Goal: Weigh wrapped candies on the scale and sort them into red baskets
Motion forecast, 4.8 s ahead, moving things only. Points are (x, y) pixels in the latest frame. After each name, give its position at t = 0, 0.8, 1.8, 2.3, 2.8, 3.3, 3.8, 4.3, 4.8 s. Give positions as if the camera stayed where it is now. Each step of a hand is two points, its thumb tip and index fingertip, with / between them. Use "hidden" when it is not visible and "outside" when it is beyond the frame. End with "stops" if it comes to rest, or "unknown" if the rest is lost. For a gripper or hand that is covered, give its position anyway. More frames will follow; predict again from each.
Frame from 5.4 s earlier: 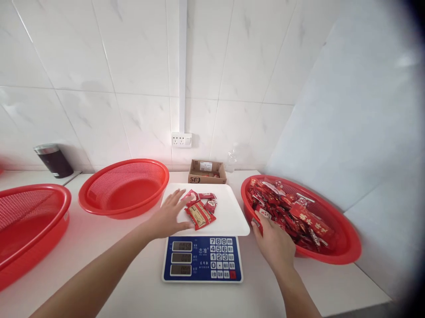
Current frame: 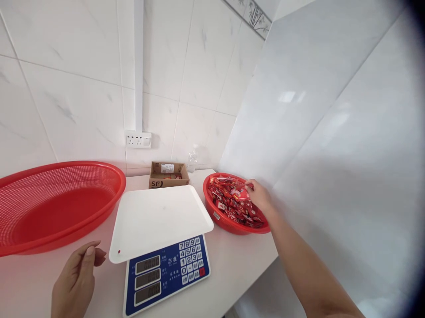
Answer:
large red packet with gold lettering: hidden (204, 187) (192, 220) (181, 223) stops
dark red snack packet: hidden (202, 219) (156, 225) stops
red packet with round logo: (243, 193) (205, 201) (168, 211) stops
left hand: (92, 250)/(98, 246) (92, 249)/(99, 245) (94, 248)/(102, 245) (97, 248)/(107, 246) (94, 256)/(100, 245) (93, 254)/(100, 245) (95, 252)/(101, 245) (97, 253)/(100, 248) (99, 252)/(100, 250)
right hand: (247, 186)/(245, 185) (208, 189)/(207, 187) (188, 222)/(186, 208) (190, 224)/(189, 217) (202, 240)/(205, 231) (195, 237)/(197, 229) (212, 233)/(210, 228) (181, 205)/(177, 198) (184, 204)/(176, 207)

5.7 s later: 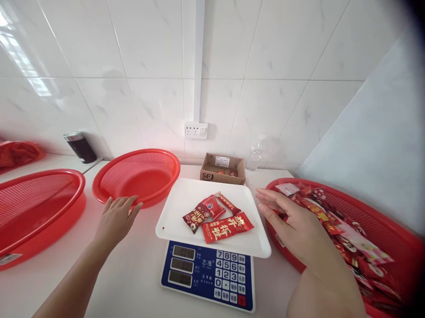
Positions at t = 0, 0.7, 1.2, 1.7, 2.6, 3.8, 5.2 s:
dark red snack packet: (196, 218) (190, 206) (120, 190) stops
red packet with round logo: (212, 208) (212, 208) (218, 212) (167, 182) hidden hidden hidden
slim red candy stick: (227, 203) (227, 203) (227, 203) (227, 203) (163, 172) hidden (126, 195)
left hand: (140, 206)/(139, 200) (183, 213)/(192, 204) (199, 215)/(218, 206) (163, 186)/(171, 181) (165, 177)/(166, 171) unknown
right hand: (261, 205)/(255, 190) (248, 210)/(242, 196) (240, 219)/(230, 208) (244, 214)/(235, 200) (250, 215)/(243, 196) (262, 222)/(254, 201) (252, 212)/(245, 200)

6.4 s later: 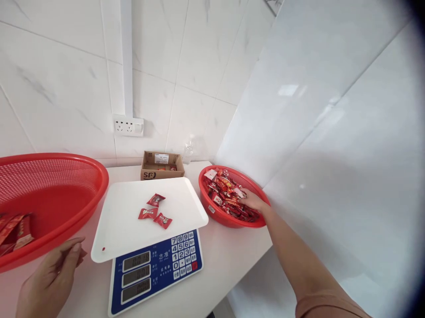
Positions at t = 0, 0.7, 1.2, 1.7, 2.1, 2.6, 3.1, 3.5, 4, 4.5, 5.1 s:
red candy with white label: hidden hidden (193, 187) (170, 217) stops
pink and white candy packet: hidden hidden (191, 179) (180, 193) (183, 202) stops
red candy with white circle: hidden hidden (210, 205) (198, 208) (210, 217) (230, 231) (197, 302) (185, 198) (167, 197) stops

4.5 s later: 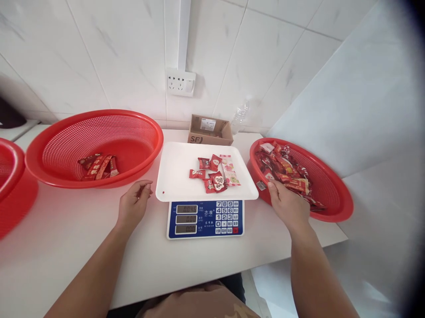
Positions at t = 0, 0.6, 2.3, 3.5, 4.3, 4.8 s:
bunch of three small red candies: (203, 174) (203, 174) (203, 174) (203, 171) (112, 159) (112, 159)
pink and white candy packet: (230, 170) (230, 170) (230, 170) (230, 170) (230, 170) (238, 167)
red candy with white circle: (215, 163) (215, 163) (215, 163) (215, 163) (215, 163) (231, 161)

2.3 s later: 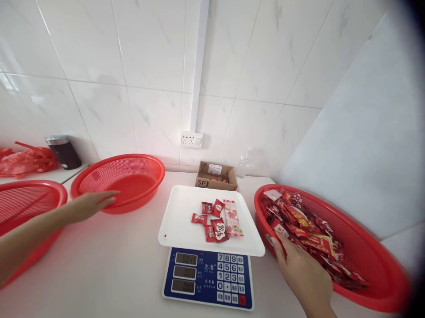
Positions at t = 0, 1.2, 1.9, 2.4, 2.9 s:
bunch of three small red candies: (205, 219) (203, 215) (128, 199) stops
pink and white candy packet: (232, 218) (232, 218) (232, 218) (243, 215) (236, 203)
red candy with white circle: (218, 208) (218, 208) (218, 208) (235, 208) hidden

